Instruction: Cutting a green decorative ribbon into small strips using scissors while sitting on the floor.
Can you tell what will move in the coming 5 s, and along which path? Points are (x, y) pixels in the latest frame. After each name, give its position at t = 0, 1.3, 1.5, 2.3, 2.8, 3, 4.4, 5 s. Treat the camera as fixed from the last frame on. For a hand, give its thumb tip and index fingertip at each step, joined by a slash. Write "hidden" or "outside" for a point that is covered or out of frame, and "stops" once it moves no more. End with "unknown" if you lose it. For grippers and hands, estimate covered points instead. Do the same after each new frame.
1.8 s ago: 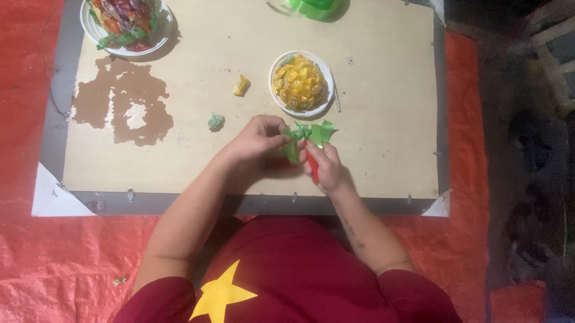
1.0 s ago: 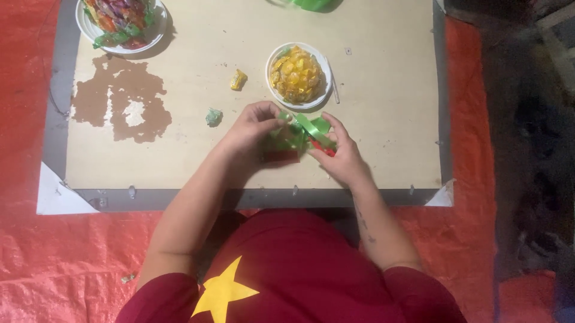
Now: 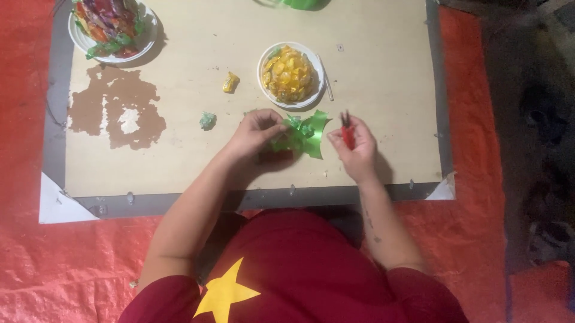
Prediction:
red-handled thread snips: (347, 132) (337, 137) (336, 135) (315, 133) (312, 136) (312, 137) (316, 140) (325, 137)
narrow green ribbon strip: (286, 131) (320, 113) (317, 120) (297, 117) (299, 119) (299, 119) (305, 123) (300, 127)
left hand: (290, 130)/(288, 128) (325, 108)/(325, 96) (316, 111)/(316, 106) (311, 112)/(309, 108) (304, 112)/(306, 110) (304, 113)/(305, 110) (308, 119)/(309, 118) (303, 116)/(298, 117)
right hand: (331, 136)/(342, 117) (343, 121)/(322, 116) (344, 117)/(325, 115) (315, 112)/(302, 125) (311, 115)/(300, 131) (311, 116)/(300, 132) (315, 116)/(304, 131) (322, 117)/(317, 120)

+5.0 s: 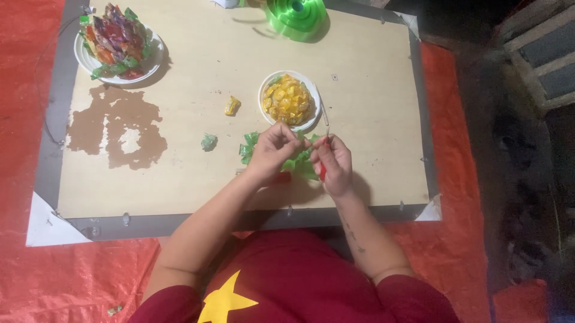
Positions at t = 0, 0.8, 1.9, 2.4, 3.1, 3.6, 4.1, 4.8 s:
red-handled thread snips: (323, 161) (333, 145) (318, 165) (318, 166) (318, 166) (321, 167) (344, 145) (338, 154)
narrow green ribbon strip: (301, 153) (302, 160) (303, 160) (303, 161) (305, 163) (306, 165) (331, 152) (341, 152)
left hand: (305, 142)/(300, 143) (305, 144)/(305, 138) (305, 147)/(307, 142) (305, 148)/(306, 143) (306, 151)/(308, 148) (307, 152)/(310, 149) (304, 141)/(306, 139) (272, 113)/(271, 112)
right hand: (321, 143)/(316, 146) (323, 137)/(322, 136) (312, 145)/(306, 160) (312, 145)/(305, 159) (313, 145)/(305, 160) (318, 146)/(310, 157) (326, 149)/(336, 144) (325, 153)/(330, 151)

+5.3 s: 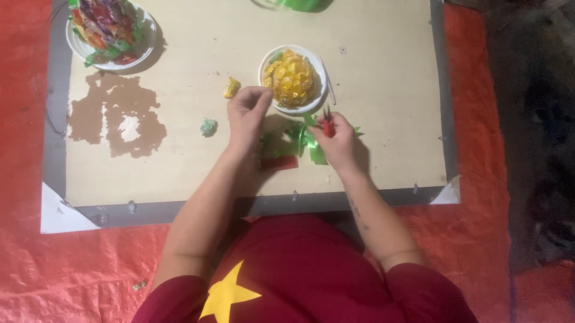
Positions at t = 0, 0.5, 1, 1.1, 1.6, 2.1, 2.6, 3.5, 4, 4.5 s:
red-handled thread snips: (328, 124) (315, 114) (309, 115) (310, 116) (314, 120) (314, 121) (314, 119) (312, 121) hidden hidden
narrow green ribbon strip: (305, 131) (295, 109) (288, 103) (288, 104) (293, 106) (294, 106) (293, 105) (290, 108) (286, 117) (280, 113)
left hand: (271, 90)/(271, 91) (292, 105)/(291, 100) (284, 96)/(291, 102) (286, 98)/(291, 103) (291, 98)/(293, 100) (291, 98)/(293, 102) (292, 98)/(293, 101) (288, 96)/(290, 100) (283, 102)/(285, 105) (273, 94)/(273, 102)
right hand: (311, 132)/(319, 123) (296, 119)/(302, 109) (291, 119)/(296, 117) (291, 120)/(291, 111) (297, 121)/(298, 118) (298, 121)/(299, 118) (297, 122)/(298, 118) (293, 123)/(294, 120) (293, 127)/(294, 124) (287, 125)/(291, 122)

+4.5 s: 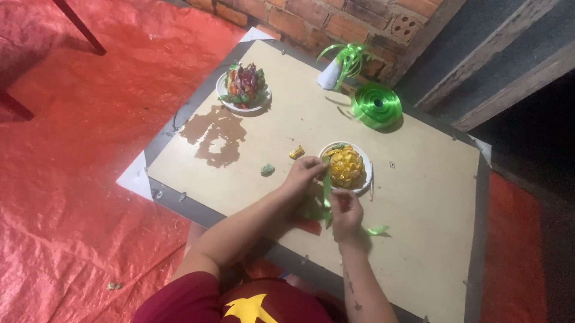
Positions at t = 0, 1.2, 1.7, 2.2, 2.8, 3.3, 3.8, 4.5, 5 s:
red-handled thread snips: hidden (342, 196) (343, 195) (335, 206) (333, 207) (334, 207) (348, 203) (343, 196) (340, 198)
narrow green ribbon strip: (327, 182) (324, 205) (323, 206) (320, 210) (319, 211) (319, 210) (304, 207) (322, 191) (324, 195)
left hand: (329, 165)/(326, 171) (332, 182)/(332, 180) (332, 183)/(333, 183) (331, 187)/(332, 188) (330, 188)/(330, 189) (331, 188)/(331, 189) (321, 179)/(317, 180) (328, 185)/(329, 163) (334, 184)/(335, 178)
right hand: (328, 195)/(332, 194) (343, 176)/(326, 181) (343, 175)/(329, 189) (335, 190)/(325, 203) (335, 191)/(324, 203) (335, 192)/(325, 203) (355, 191)/(343, 191) (322, 196)/(331, 192) (322, 197)/(327, 196)

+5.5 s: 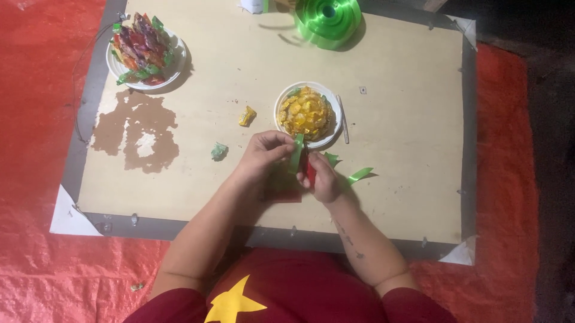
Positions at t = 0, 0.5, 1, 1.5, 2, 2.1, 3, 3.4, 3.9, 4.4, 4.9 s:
red-handled thread snips: (309, 168) (310, 169) (310, 170) (311, 170) (313, 169) (315, 165) (390, 175) (393, 175) (337, 156) (338, 155) (375, 156)
narrow green ribbon strip: (296, 153) (300, 158) (300, 159) (300, 160) (300, 161) (299, 162) (328, 187) stops
left hand: (298, 149)/(297, 145) (309, 158)/(309, 151) (311, 158)/(311, 152) (311, 161)/(312, 153) (301, 156)/(302, 150) (300, 155)/(301, 149) (293, 142)/(291, 139) (286, 135)/(285, 136) (287, 135)/(288, 137) (292, 140)/(292, 140) (305, 151)/(303, 148)
right hand: (307, 152)/(300, 166) (309, 152)/(296, 168) (309, 153)/(298, 170) (309, 151)/(299, 170) (311, 150)/(301, 164) (314, 151)/(305, 157) (370, 171)/(380, 163) (373, 171)/(383, 166) (326, 167)/(335, 153) (323, 169)/(334, 152) (351, 151)/(360, 142)

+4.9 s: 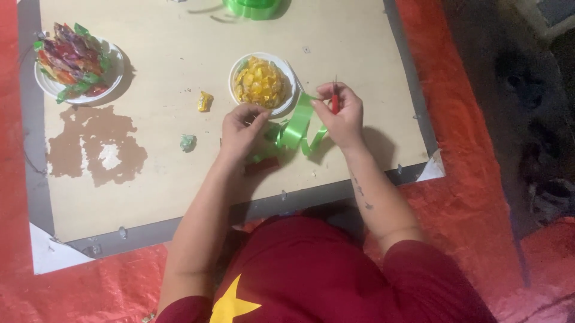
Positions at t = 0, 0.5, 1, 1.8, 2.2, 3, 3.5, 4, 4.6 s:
red-handled thread snips: (335, 98) (306, 90) (272, 120) (268, 129) stops
wide green ribbon piece: (297, 121) (269, 118) (221, 91) (219, 91) (230, 91) (252, 99) stops
left hand: (272, 114)/(269, 112) (269, 117)/(271, 120) (226, 92)/(231, 102) (227, 95)/(224, 91) (220, 94)/(225, 88) (245, 102)/(244, 98) stops
right hand: (313, 101)/(319, 89) (284, 92)/(286, 85) (254, 125)/(256, 123) (266, 117)/(249, 121) (267, 116)/(252, 122) (264, 115)/(258, 131) stops

